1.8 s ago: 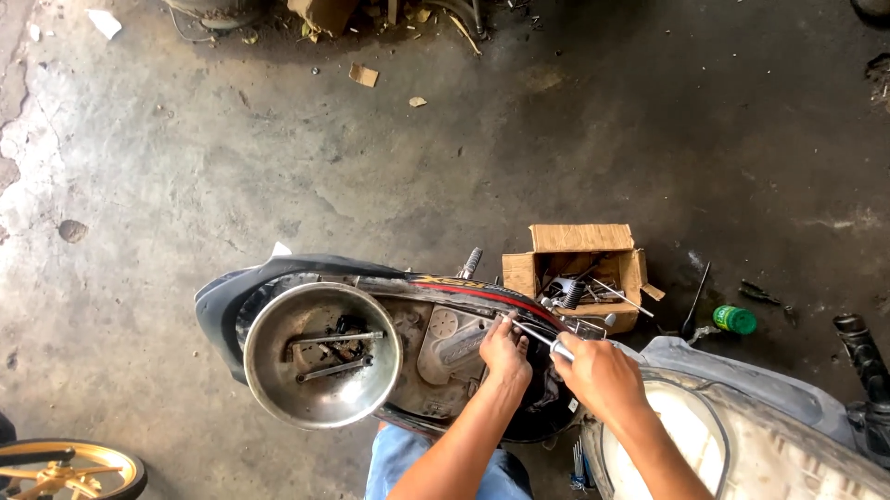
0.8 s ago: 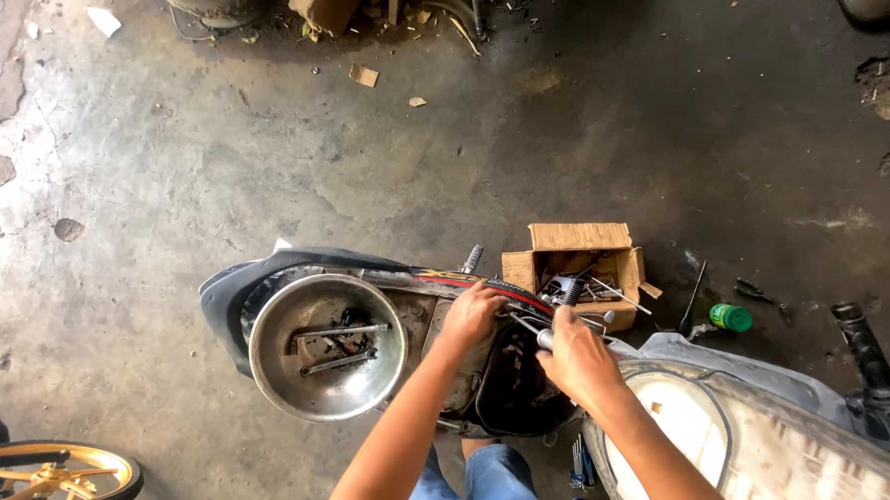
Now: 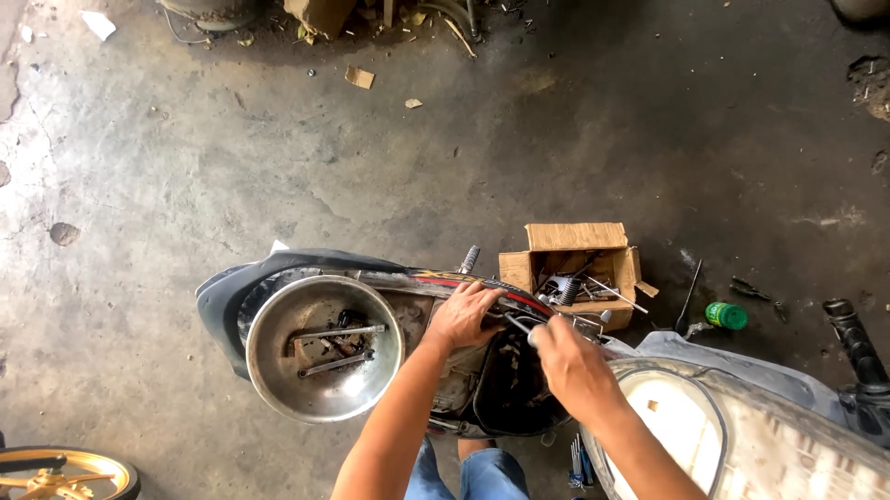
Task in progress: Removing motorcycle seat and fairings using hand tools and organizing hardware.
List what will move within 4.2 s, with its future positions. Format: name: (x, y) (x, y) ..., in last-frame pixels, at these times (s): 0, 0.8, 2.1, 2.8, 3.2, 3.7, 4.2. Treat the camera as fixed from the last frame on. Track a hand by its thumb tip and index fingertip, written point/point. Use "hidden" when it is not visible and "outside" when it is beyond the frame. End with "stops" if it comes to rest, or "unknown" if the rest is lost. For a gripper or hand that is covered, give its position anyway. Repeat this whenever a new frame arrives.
left hand: (498, 329)/(503, 288) (500, 320)/(498, 305) (501, 327)/(503, 291) (502, 329)/(503, 293) (502, 330)/(504, 295) (502, 322)/(502, 310) (497, 326)/(501, 296)

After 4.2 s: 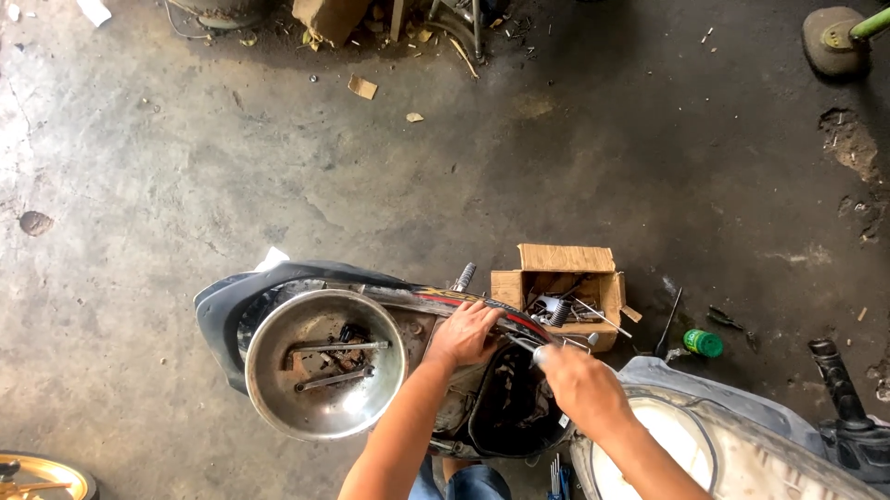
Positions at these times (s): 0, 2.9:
steel bowl with tools and bolts: (325, 364) (266, 310)
left hand: (494, 342)/(499, 313) (202, 354)/(207, 353)
right hand: (546, 363)/(547, 354) outside

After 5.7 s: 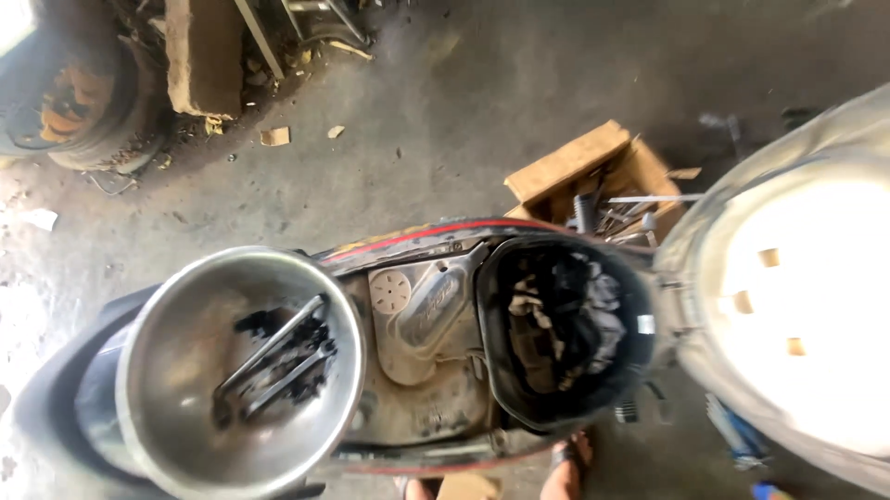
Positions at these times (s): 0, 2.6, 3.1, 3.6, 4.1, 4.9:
steel bowl with tools and bolts: (242, 372) (242, 372) (242, 372) (242, 372) (252, 298) outside
black hinged motorcycle seat: (814, 292) (814, 292) (814, 292) (838, 290) hidden (381, 350)
folded cardboard piece: (469, 487) (525, 304) (541, 328) (477, 463) (477, 463) hidden
left hand: (430, 494)/(423, 473) (593, 360)/(572, 328) (579, 328)/(560, 315) (531, 435)/(523, 430) (247, 375)/(273, 367) outside

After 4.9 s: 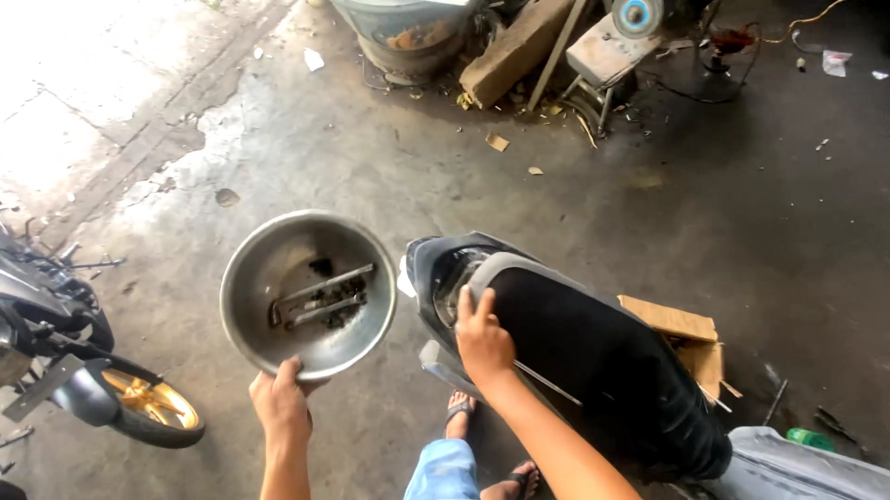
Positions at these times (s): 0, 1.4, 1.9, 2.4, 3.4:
steel bowl with tools and bolts: (309, 296) (606, 389) (629, 452) outside outside
grey-handled screwdriver: (526, 369) (648, 480) outside hidden hidden
black hinged motorcycle seat: (598, 368) (580, 323) (575, 322) (588, 352) (580, 339)
left hand: (294, 360)/(303, 353) (490, 242)/(482, 247) (484, 249)/(467, 231) (482, 244)/(478, 248) (485, 230)/(477, 242)
right hand: (467, 325)/(470, 291) (640, 448)/(637, 452) outside (557, 481)/(575, 472) outside/(570, 497)

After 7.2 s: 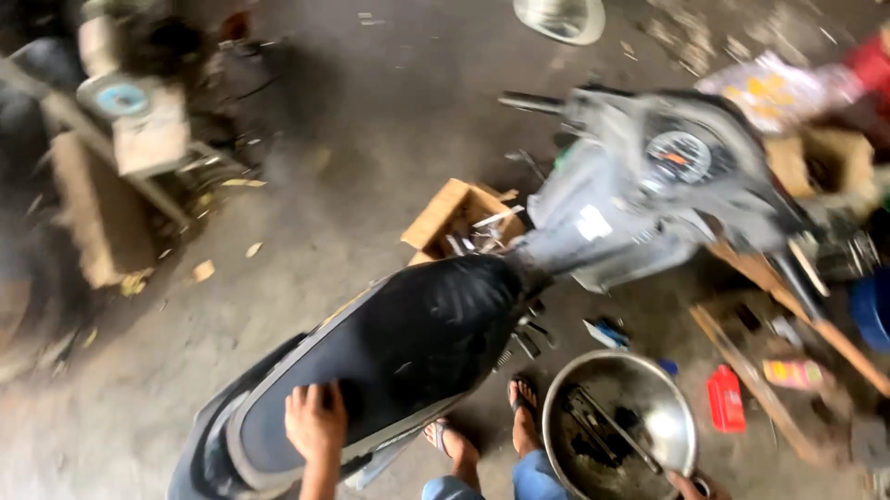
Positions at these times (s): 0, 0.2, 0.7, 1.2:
steel bowl with tools and bolts: (619, 428) (628, 436) (605, 428) (590, 384)
grey-handled screwdriver: (699, 487) (706, 497) (675, 470) (608, 432)
black hinged motorcycle seat: (382, 361) (375, 359) (348, 357) (348, 357)
left hand: (331, 381)/(324, 389) (398, 359)/(381, 337) (484, 309)/(449, 266) (493, 300)/(468, 255)
right hand: (674, 474)/(682, 473) (683, 482)/(682, 485) (652, 469)/(652, 459) (610, 410)/(607, 407)

